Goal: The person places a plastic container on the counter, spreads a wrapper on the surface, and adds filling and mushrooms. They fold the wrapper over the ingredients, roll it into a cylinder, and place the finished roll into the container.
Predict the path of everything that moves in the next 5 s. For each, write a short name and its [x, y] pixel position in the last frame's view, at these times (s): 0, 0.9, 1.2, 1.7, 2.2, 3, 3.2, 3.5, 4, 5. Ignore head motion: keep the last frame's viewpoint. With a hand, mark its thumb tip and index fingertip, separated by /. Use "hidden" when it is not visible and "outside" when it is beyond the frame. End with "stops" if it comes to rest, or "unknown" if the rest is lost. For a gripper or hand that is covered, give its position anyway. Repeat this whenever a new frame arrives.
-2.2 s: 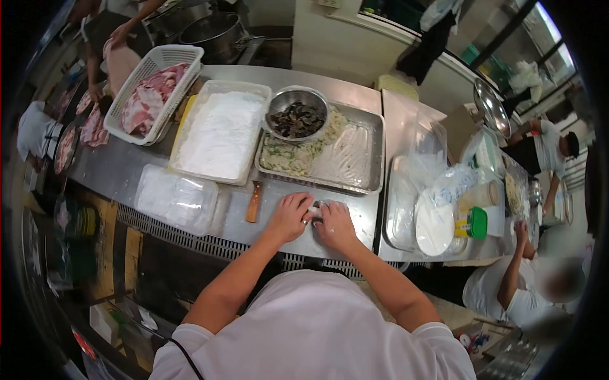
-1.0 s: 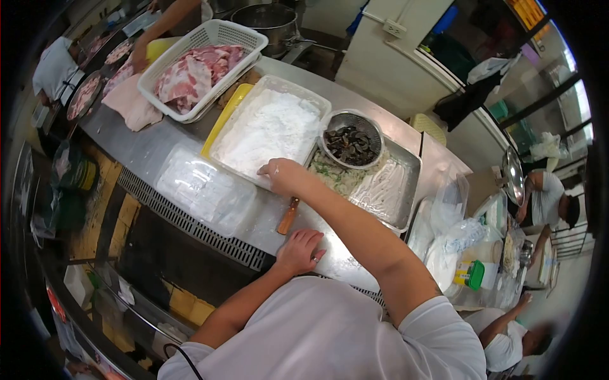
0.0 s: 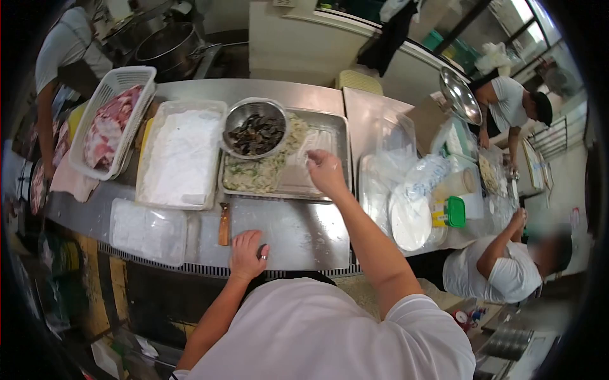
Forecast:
thin white spring roll wrapper: hidden hidden [412, 219] [410, 225] [294, 234] [281, 233] [277, 237] [277, 236] [268, 232] [273, 230]
left hand: [267, 248]/[260, 233] [266, 249]/[261, 234] [267, 249]/[261, 234] [266, 249]/[260, 233] [270, 257]/[282, 247] [279, 275]/[282, 252] [276, 276]/[278, 249] [276, 274]/[277, 246] [272, 269]/[269, 240] [260, 246]/[261, 240]
right hand: [310, 160]/[310, 154] [394, 235]/[399, 228] [394, 232]/[397, 232] [387, 231]/[390, 226] [296, 266]/[293, 262] [298, 256]/[297, 243] [286, 271]/[292, 250] [293, 266]/[304, 244] [290, 260]/[300, 239] [301, 145]/[300, 138]

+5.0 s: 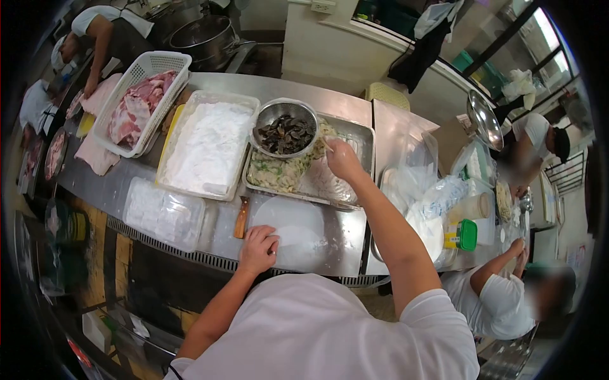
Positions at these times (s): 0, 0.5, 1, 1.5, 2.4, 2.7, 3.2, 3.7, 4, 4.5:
portion of pale green filling: [326, 146] [323, 168] [323, 183] [286, 240] stops
right hand: [328, 151]/[327, 144] [327, 173]/[323, 171] [320, 183]/[313, 182] [289, 242]/[288, 241] [300, 226]/[297, 224] [369, 168]/[367, 159] [330, 183]/[329, 176] [307, 236]/[298, 218] [304, 244]/[295, 233] [302, 224]/[297, 211]

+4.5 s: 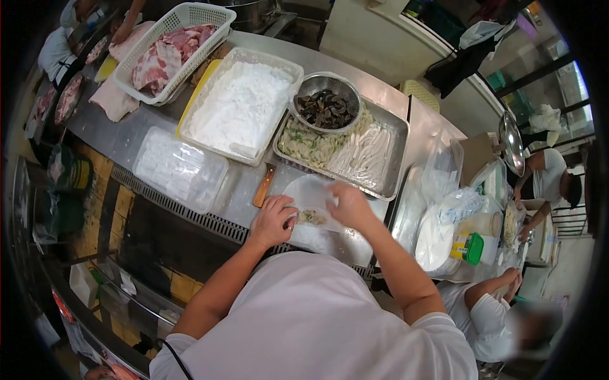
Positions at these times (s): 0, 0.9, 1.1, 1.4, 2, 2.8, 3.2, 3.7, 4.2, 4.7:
thin white spring roll wrapper: [313, 205] [313, 205] [313, 205] [313, 205] [313, 205] [313, 205] [312, 209] [314, 209] [311, 216] [310, 229]
dark mushroom slice: hidden [333, 109] [340, 138] [316, 210] [309, 216] [310, 219] [310, 223] hidden hidden hidden
left hand: [291, 220]/[294, 211] [291, 219]/[294, 211] [291, 220]/[295, 211] [291, 220]/[295, 211] [291, 221]/[295, 211] [290, 223]/[281, 223] [300, 229]/[298, 227] [304, 236]/[307, 218] [297, 246]/[308, 219] [301, 246]/[305, 237]
right hand: [329, 203]/[326, 189] [340, 113]/[335, 109] [337, 149]/[333, 143] [316, 218]/[314, 206] [317, 225]/[314, 218] [330, 229]/[332, 231] [322, 231]/[326, 229] [314, 232]/[313, 227] [316, 246]/[316, 228] [313, 248]/[314, 238]

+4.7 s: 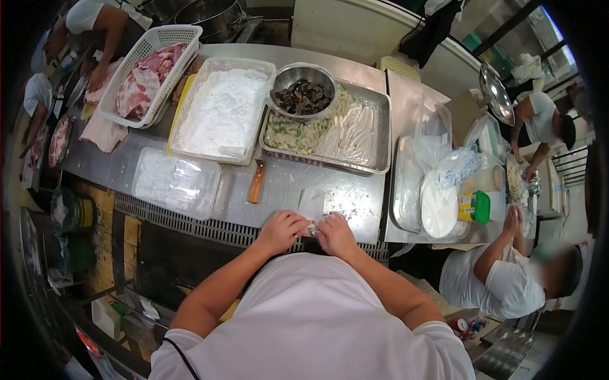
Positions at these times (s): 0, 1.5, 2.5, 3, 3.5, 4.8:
thin white spring roll wrapper: [310, 216] [310, 208] [310, 209] [310, 211] [311, 211] [297, 197]
left hand: [304, 233]/[307, 224] [304, 218]/[310, 204] [305, 218]/[309, 204] [304, 218]/[309, 204] [304, 217]/[308, 206] [295, 206]/[290, 187]
right hand: [318, 233]/[317, 224] [337, 172]/[345, 154] [319, 159]/[312, 154] [330, 170]/[309, 155] [324, 205]/[303, 192] [307, 207]/[303, 185]

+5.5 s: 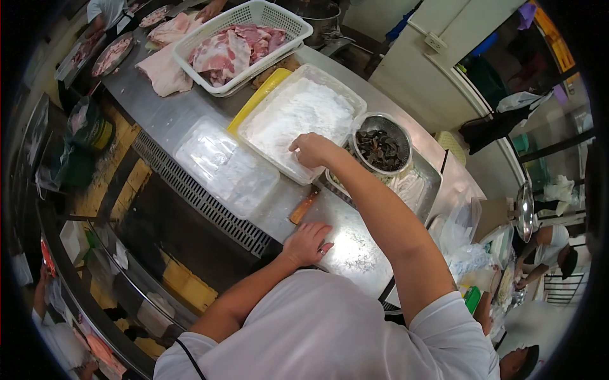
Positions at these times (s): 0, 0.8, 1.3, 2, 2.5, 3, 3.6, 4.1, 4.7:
thin white spring roll wrapper: hidden hidden hidden [440, 285] [441, 285] [445, 284] [351, 242] [345, 241] [346, 239]
left hand: [329, 245]/[329, 228] [328, 245]/[328, 230] [329, 245]/[332, 230] [330, 246]/[332, 231] [329, 246]/[331, 231] [330, 247]/[332, 231] [327, 266]/[346, 256] [326, 251]/[329, 241] [330, 256]/[335, 249]
right hand: [302, 156]/[293, 151] [339, 207]/[344, 207] [420, 298]/[427, 292] [433, 296]/[433, 298] [424, 294]/[427, 292] [424, 287]/[427, 289] [341, 274]/[341, 265] [353, 266]/[358, 265] [367, 273]/[376, 259]

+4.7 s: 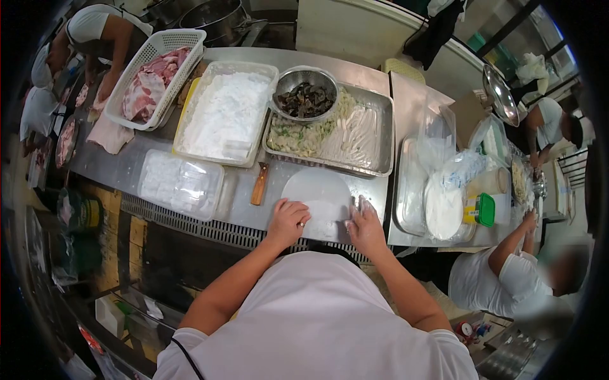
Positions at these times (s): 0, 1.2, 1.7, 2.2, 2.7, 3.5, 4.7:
portion of pale green filling: hidden [353, 103] [346, 146] [336, 157] [321, 195] [312, 209] [316, 208]
left hand: [305, 222]/[307, 213] [307, 213]/[303, 197] [307, 213]/[303, 196] [306, 214]/[303, 196] [300, 216]/[299, 210] stops
right hand: [349, 224]/[352, 205] [353, 107]/[351, 103] [350, 150]/[344, 146] [342, 161]/[337, 159] [322, 203]/[319, 194] [322, 216]/[320, 212] [351, 137]/[343, 135]

